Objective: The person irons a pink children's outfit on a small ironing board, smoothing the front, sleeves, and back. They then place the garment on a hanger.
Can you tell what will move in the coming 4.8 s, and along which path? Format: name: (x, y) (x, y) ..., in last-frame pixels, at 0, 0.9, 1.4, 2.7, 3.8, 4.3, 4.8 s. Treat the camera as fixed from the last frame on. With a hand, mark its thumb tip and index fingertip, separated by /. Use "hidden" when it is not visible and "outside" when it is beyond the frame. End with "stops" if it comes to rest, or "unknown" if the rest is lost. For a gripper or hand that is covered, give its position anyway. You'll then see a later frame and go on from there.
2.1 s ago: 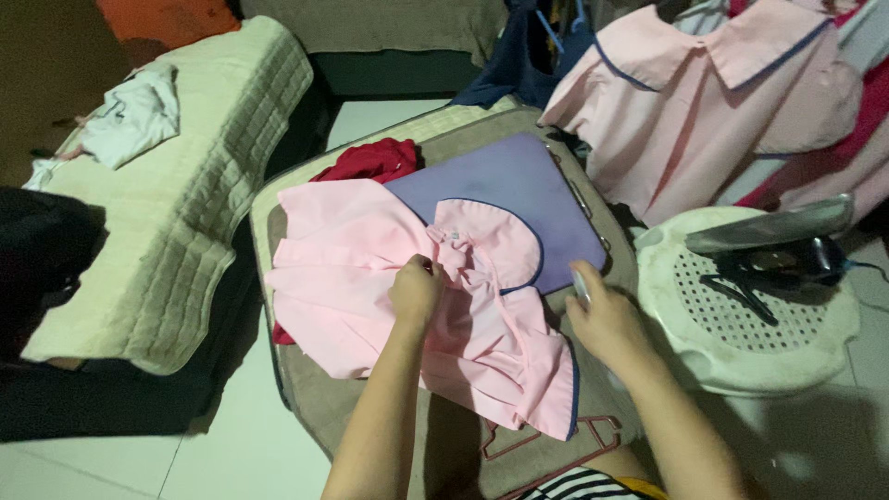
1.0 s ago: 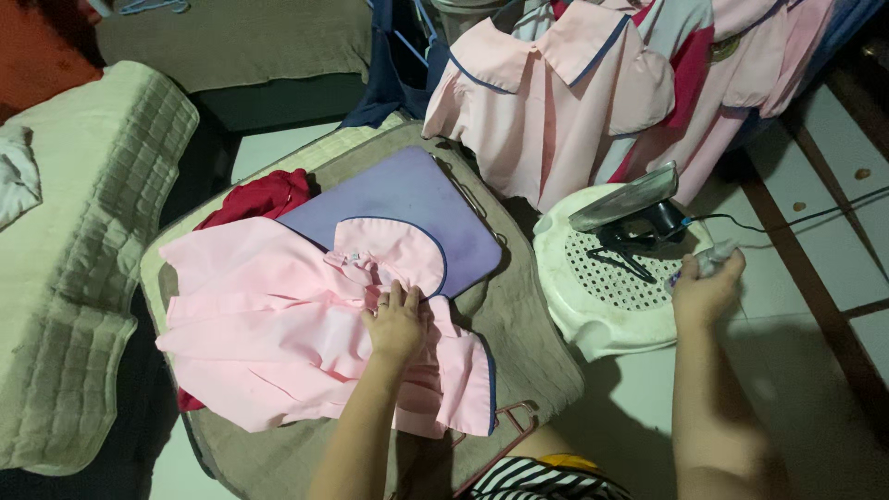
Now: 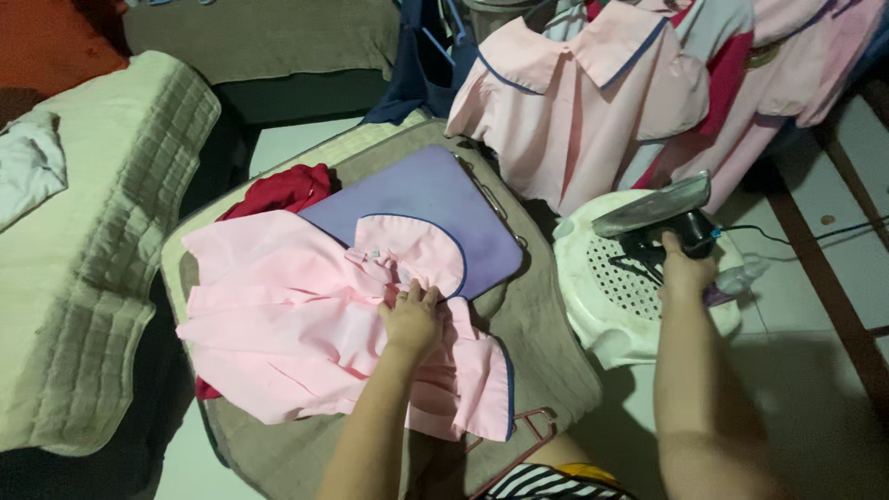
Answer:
pink blouse with navy trim and bow: (344, 322) (351, 318) (367, 328) (366, 330) (312, 274) (312, 261) (313, 269)
black and blue clothes iron: (660, 219) (468, 259) (461, 241) (470, 266) (489, 297) (447, 238) (433, 228)
left hand: (443, 313)/(433, 290) (372, 248)/(357, 250) (368, 239)/(354, 228) (370, 248)/(354, 257) (382, 228)/(385, 211) (392, 322)/(395, 293) (356, 330)/(361, 316)
right hand: (661, 234)/(689, 234) (437, 246)/(439, 212) (428, 225)/(441, 192) (441, 257)/(469, 235) (455, 284)/(482, 266) (414, 230)/(440, 210) (396, 221)/(421, 202)

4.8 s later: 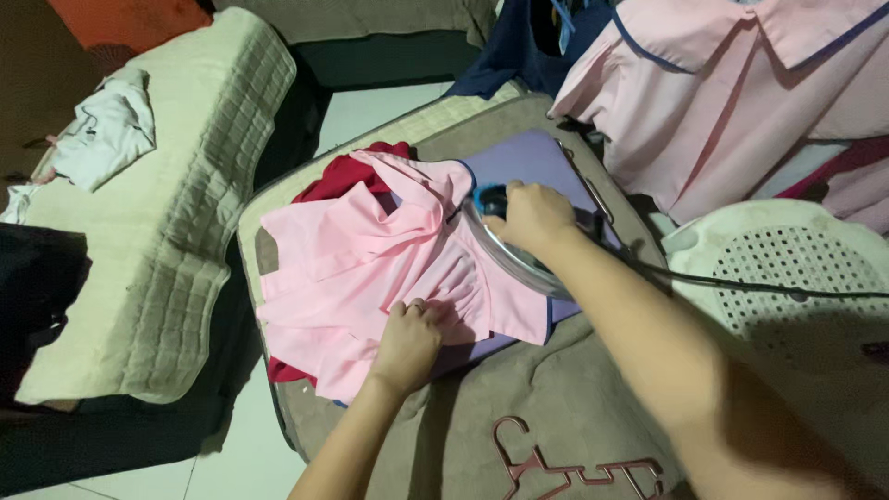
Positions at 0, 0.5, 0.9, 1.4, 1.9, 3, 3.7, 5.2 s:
pink blouse with navy trim and bow: (389, 271) (394, 264) (391, 271) (385, 287) (387, 291) outside (456, 327) (436, 335)
black and blue clothes iron: (528, 239) (544, 264) (551, 278) (643, 241) (820, 261) (844, 290) (844, 290) (599, 296)
left hand: (430, 344)/(436, 328) (456, 334)/(459, 319) (483, 346)/(476, 329) (490, 328)/(493, 318) (494, 305)/(475, 308) (212, 327)/(205, 317) (431, 253)/(404, 251) (532, 294)/(496, 277)
right hand: (486, 228)/(516, 207) (503, 233)/(541, 219) (512, 246)/(549, 232) (653, 233)/(663, 205) (809, 301)/(862, 276) outside (501, 262)/(523, 212) (559, 275)/(568, 229)

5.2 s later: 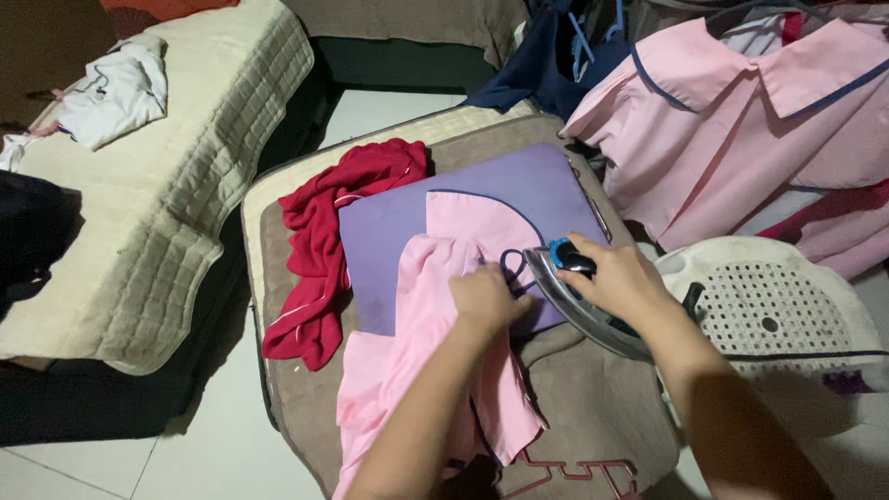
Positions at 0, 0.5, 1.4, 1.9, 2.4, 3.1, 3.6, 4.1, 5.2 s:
pink blouse with navy trim and bow: (431, 326) (423, 343) (402, 330) (421, 334) (419, 302) (439, 307) (444, 315) (446, 326) (436, 332)
black and blue clothes iron: (594, 299) (523, 251) (589, 238) (606, 243) (658, 228) (691, 216) (618, 289) (618, 273) (534, 216)
left hand: (527, 296)/(494, 277) (482, 306)/(477, 301) (340, 226)/(331, 227) (460, 252)/(455, 235) (521, 275)/(526, 263) (600, 302)/(595, 291) (462, 229)/(466, 211) (442, 275)/(421, 267) (428, 285)/(407, 254)
right hand: (558, 277)/(570, 236) (486, 231)/(494, 193) (557, 218)/(578, 172) (580, 220)/(614, 173) (634, 199)/(675, 159) (664, 198)/(694, 155) (582, 279)/(597, 237) (590, 263)/(610, 228) (480, 239)/(474, 203)

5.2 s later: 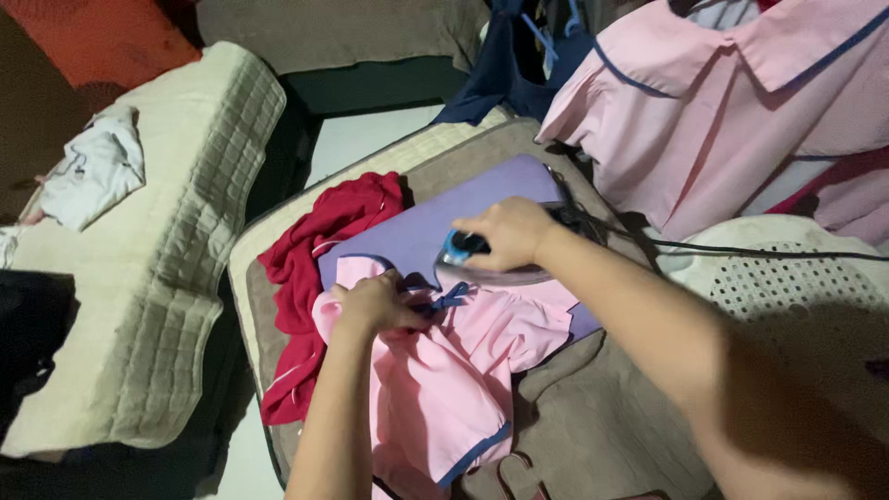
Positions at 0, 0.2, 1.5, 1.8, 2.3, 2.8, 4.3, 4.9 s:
pink blouse with navy trim and bow: (438, 368) (443, 363) (434, 391) (441, 396) (399, 384) (430, 306) (458, 296) outside
black and blue clothes iron: (511, 250) (500, 252) (825, 281) (813, 281) stops
left hand: (421, 320)/(396, 289) (404, 313)/(394, 279) (488, 445)/(469, 407) (337, 413)/(336, 389) (177, 419)/(181, 403) (280, 341)/(246, 333) (351, 413)/(357, 390) outside
right hand: (467, 267)/(455, 229) (456, 268)/(445, 229) (807, 318)/(866, 298) (688, 315)/(719, 294) (582, 262)/(585, 234) (582, 179)/(621, 103) (657, 257)/(663, 251) outside

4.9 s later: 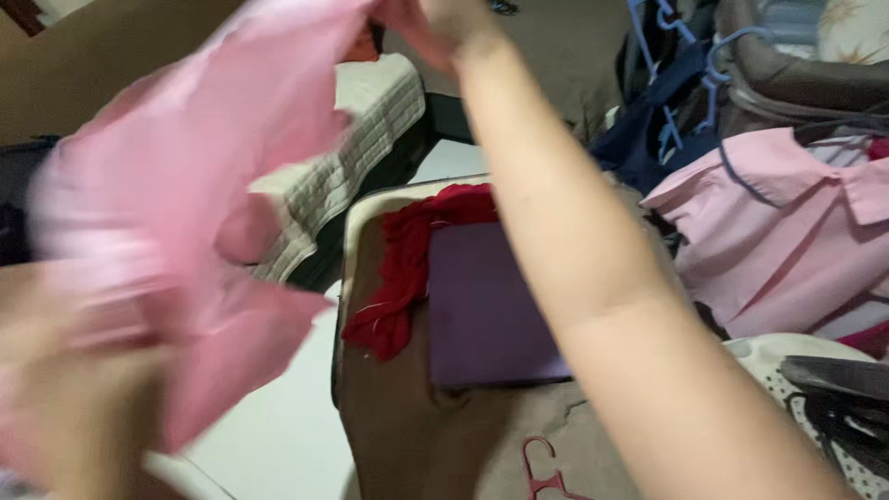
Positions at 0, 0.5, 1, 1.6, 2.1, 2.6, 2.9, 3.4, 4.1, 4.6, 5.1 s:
pink blouse with navy trim and bow: (187, 222) (445, 308) (496, 309) (494, 327) (514, 282) (506, 312) (514, 306) (512, 304) (522, 317) (519, 312) (518, 308)
black and blue clothes iron: (840, 403) (840, 403) (840, 403) (840, 403) (840, 403) (840, 403) (840, 403) (840, 403) (840, 403) (863, 397) (786, 299)
left hand: (243, 330)/(228, 321) (557, 391)/(539, 349) (665, 417)/(662, 388) (464, 251)/(458, 244) (468, 172)/(464, 166) (420, 264)/(402, 271) (386, 253)/(378, 259) (433, 335)/(407, 343) (433, 369)/(403, 357) (411, 341)/(404, 337) (430, 304)/(414, 310)
right hand: outside (534, 178)/(505, 160) (598, 179)/(594, 163) (589, 250)/(603, 231) (639, 154)/(656, 141) (594, 258)/(608, 259) (641, 232)/(650, 240) (646, 306)/(640, 309) (699, 383)/(708, 391) (834, 413)/(866, 421) (798, 299)/(816, 300)

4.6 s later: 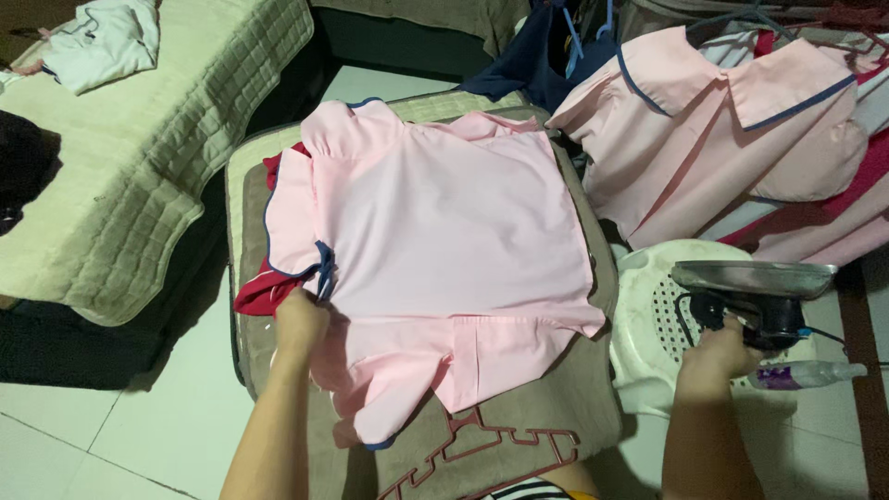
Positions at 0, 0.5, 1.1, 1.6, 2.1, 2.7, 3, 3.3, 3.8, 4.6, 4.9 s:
pink blouse with navy trim and bow: (438, 257) (434, 254) (420, 261) (417, 260) (415, 257) (423, 268) (431, 264) (435, 258) (424, 259) (430, 252) (430, 255)
black and blue clothes iron: (753, 299) (690, 217) (532, 237) (496, 223) (447, 233) (390, 217) (380, 210) (404, 258) (496, 222) (419, 282) (405, 286)
left hand: (320, 304)/(313, 301) (334, 263)/(319, 271) (312, 259)/(311, 255) (304, 257)/(303, 260) (308, 258)/(307, 263) (303, 266)/(310, 270) (300, 273)/(307, 281) (296, 273)/(304, 273) (297, 274)/(305, 278) (297, 262)/(296, 268) (296, 262)/(293, 273)
right hand: (728, 317)/(753, 320) (702, 216)/(718, 215) (502, 232)/(545, 218) (468, 223)/(500, 198) (427, 255)/(450, 225) (345, 223)/(378, 201) (336, 225)/(367, 200) (362, 266)/(387, 239) (464, 199)/(499, 195) (383, 310)/(401, 276) (365, 302)/(380, 273)

